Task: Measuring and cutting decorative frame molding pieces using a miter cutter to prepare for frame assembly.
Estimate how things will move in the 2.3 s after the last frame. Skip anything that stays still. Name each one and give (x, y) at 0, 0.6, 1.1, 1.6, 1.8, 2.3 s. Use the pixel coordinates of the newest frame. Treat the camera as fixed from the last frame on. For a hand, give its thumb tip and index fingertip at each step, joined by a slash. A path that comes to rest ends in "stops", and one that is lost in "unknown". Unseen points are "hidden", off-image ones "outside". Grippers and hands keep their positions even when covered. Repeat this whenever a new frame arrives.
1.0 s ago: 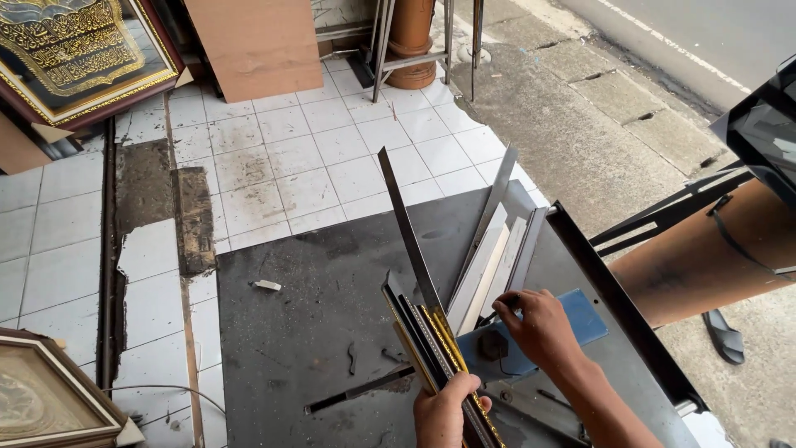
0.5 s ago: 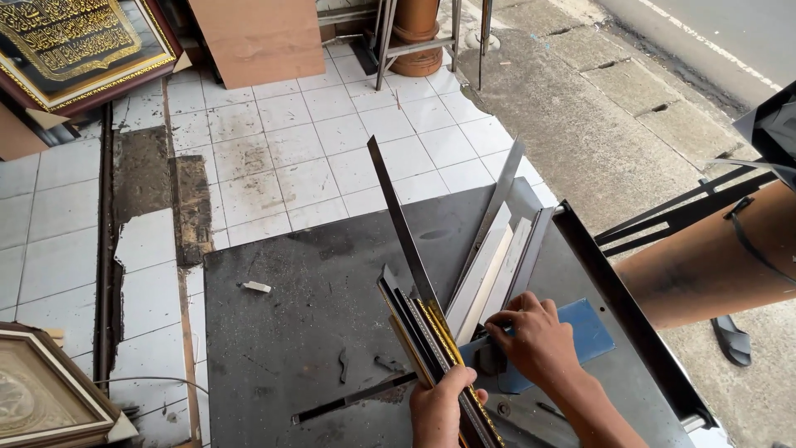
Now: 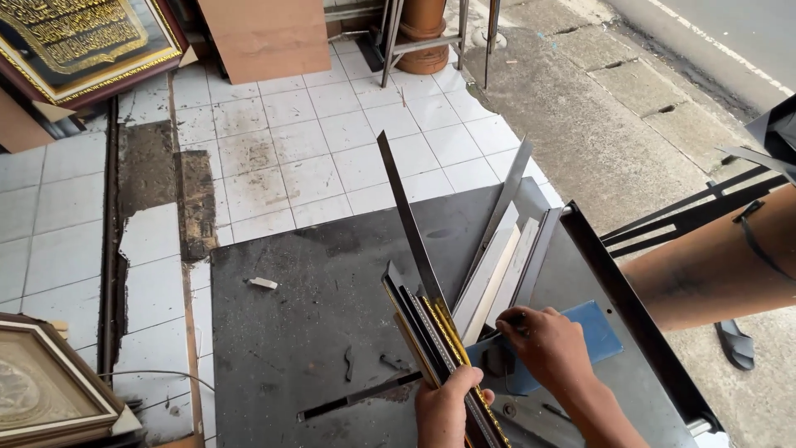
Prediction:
bundle of frame molding pieces with steel ruler: (434, 333) (430, 329) outside outside outside outside
left hand: (477, 367)/(462, 362) (472, 358)/(458, 363) outside outside outside outside
right hand: (501, 324)/(500, 323) (497, 324)/(498, 331) outside outside outside outside

